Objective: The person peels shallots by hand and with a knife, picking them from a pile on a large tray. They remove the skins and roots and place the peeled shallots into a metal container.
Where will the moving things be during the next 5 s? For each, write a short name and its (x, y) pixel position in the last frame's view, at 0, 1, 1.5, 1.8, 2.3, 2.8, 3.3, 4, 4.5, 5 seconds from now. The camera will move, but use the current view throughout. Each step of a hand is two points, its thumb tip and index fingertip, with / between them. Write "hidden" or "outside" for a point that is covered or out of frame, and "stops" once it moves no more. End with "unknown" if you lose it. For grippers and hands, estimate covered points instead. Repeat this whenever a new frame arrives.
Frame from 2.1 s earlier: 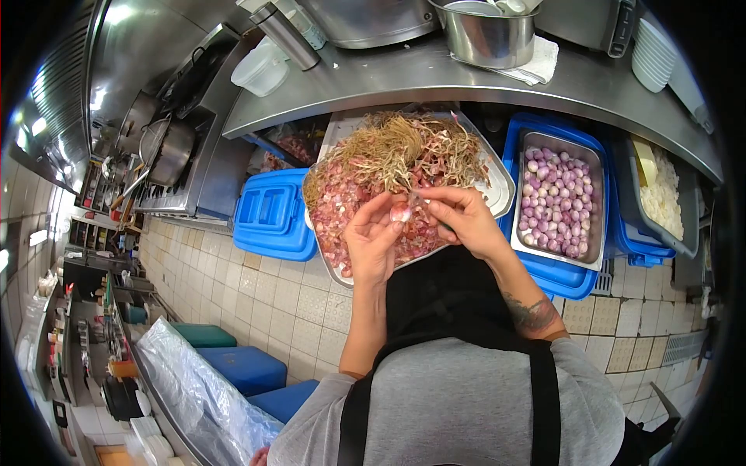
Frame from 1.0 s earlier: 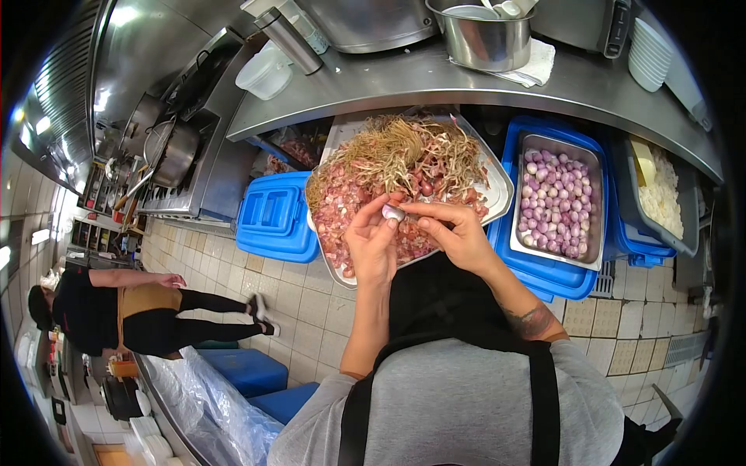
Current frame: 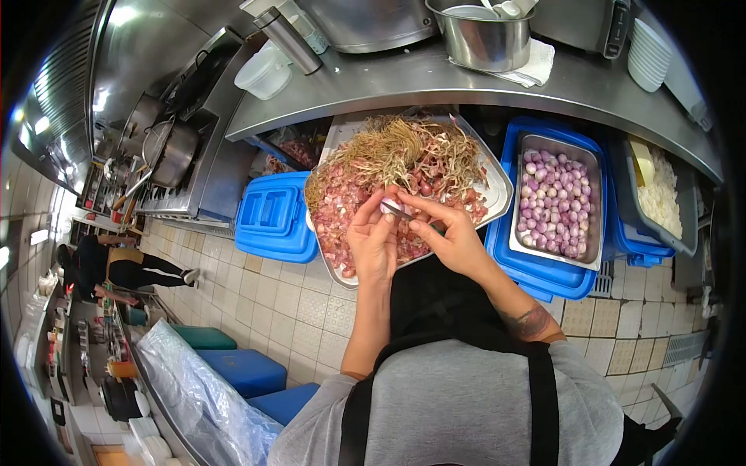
small purple shallot: (389, 207) (395, 204) (399, 203) (402, 207) (454, 192) hidden hidden hidden hidden hidden
small pale shallot: hidden hidden hidden hidden hidden hidden (460, 208) (440, 206) (427, 193) (416, 199)
green-handled paring knife: (410, 217) (433, 192) (421, 213) (430, 212) hidden hidden hidden (461, 221) (467, 210) (437, 207)
left hand: (392, 215)/(379, 190) (394, 212)/(390, 188) (403, 212)/(391, 188) (403, 215)/(394, 193) (459, 201)/(449, 176) (441, 182)/(440, 169) (465, 208)/(462, 201) (445, 208)/(439, 200) (431, 198)/(425, 182) (420, 204)/(409, 187)
right hand: (417, 223)/(406, 197) (438, 198)/(432, 177) (424, 221)/(412, 195) (430, 218)/(413, 204) (461, 211)/(455, 198) (471, 204)/(472, 183) (479, 194)/(476, 183) (454, 209)/(449, 206) (464, 191)/(456, 185) (438, 213)/(433, 188)

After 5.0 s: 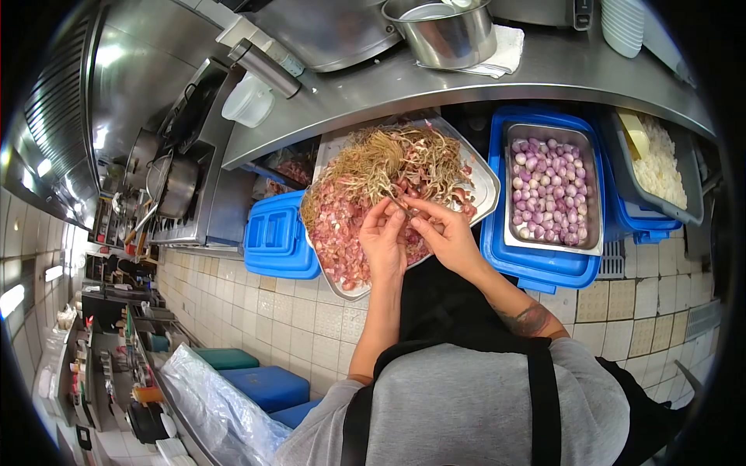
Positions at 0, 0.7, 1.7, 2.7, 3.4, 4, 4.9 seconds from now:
small pale shallot: (395, 210) (405, 212) (381, 220) (385, 215) (384, 219) (383, 220) (369, 221)
green-handled paring knife: (414, 216) (429, 224) (407, 223) (419, 201) (413, 224) (404, 223) (397, 229)
left hand: (398, 214)/(387, 198) (402, 218)/(399, 197) (397, 226)/(386, 208) (389, 223)/(378, 200) (385, 226)/(375, 209) (384, 230)/(372, 210) (372, 226)/(363, 205)
right hand: (415, 222)/(408, 198) (419, 213)/(412, 210) (410, 230)/(394, 210) (419, 206)/(412, 193) (408, 222)/(395, 210) (402, 229)/(389, 206) (403, 237)/(385, 217)

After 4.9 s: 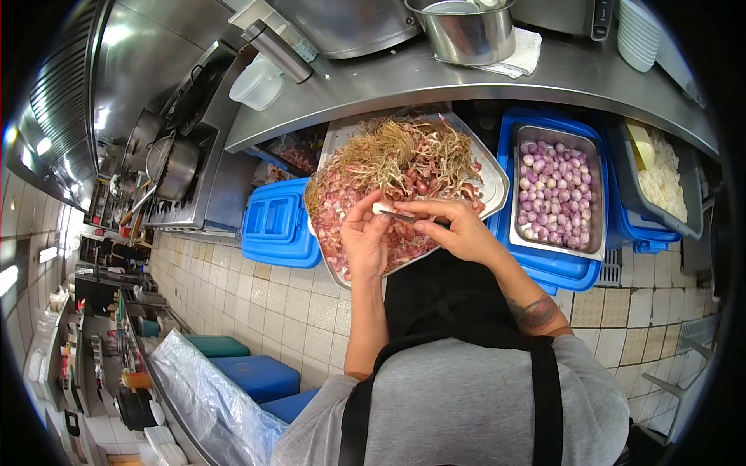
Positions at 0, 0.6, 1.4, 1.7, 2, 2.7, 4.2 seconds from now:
small pale shallot: (382, 209) (389, 212) (393, 208) (392, 209) (401, 218) (384, 206) (392, 214)
green-handled paring knife: (413, 218) (421, 226) (416, 217) (415, 218) (426, 202) (406, 215) (418, 215)
left hand: (386, 214)/(377, 193) (391, 219)/(386, 202) (393, 213)/(394, 195) (394, 216)/(395, 197) (399, 224)/(396, 198) (389, 213)/(376, 190) (393, 220)/(388, 199)
right hand: (418, 226)/(401, 205) (420, 221)/(407, 215) (418, 225)/(407, 202) (418, 224)/(404, 206) (425, 205)/(412, 193) (411, 223)/(400, 200) (419, 217)/(404, 204)

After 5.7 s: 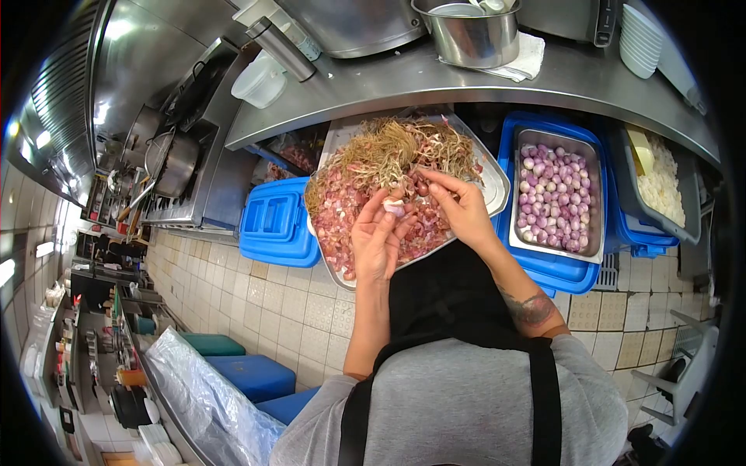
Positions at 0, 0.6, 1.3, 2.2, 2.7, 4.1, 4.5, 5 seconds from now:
green-handled paring knife: (435, 190) (432, 193) (411, 214) (422, 200) (429, 192) (422, 213) stops
left hand: (392, 214)/(387, 190) (394, 212)/(391, 190) (389, 215)/(382, 195) (392, 216)/(386, 196) (405, 203)/(397, 180) (401, 221)/(398, 196) stops
right hand: (432, 189)/(421, 172) (432, 196)/(421, 178) (417, 224)/(405, 201) (428, 218)/(415, 201) (440, 206)/(431, 185) (422, 218)/(408, 205) stops

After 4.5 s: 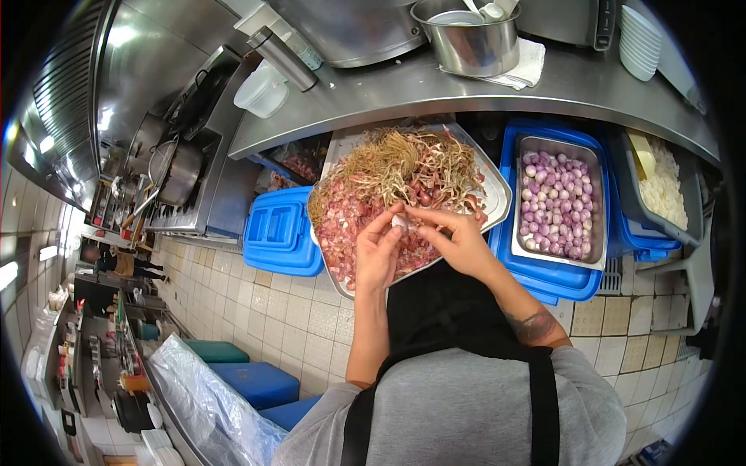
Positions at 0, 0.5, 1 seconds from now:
small pale shallot: (399, 221) (403, 224) (405, 239)
left hand: (401, 227)/(399, 205) (400, 231)/(401, 209) (400, 239)/(407, 219)

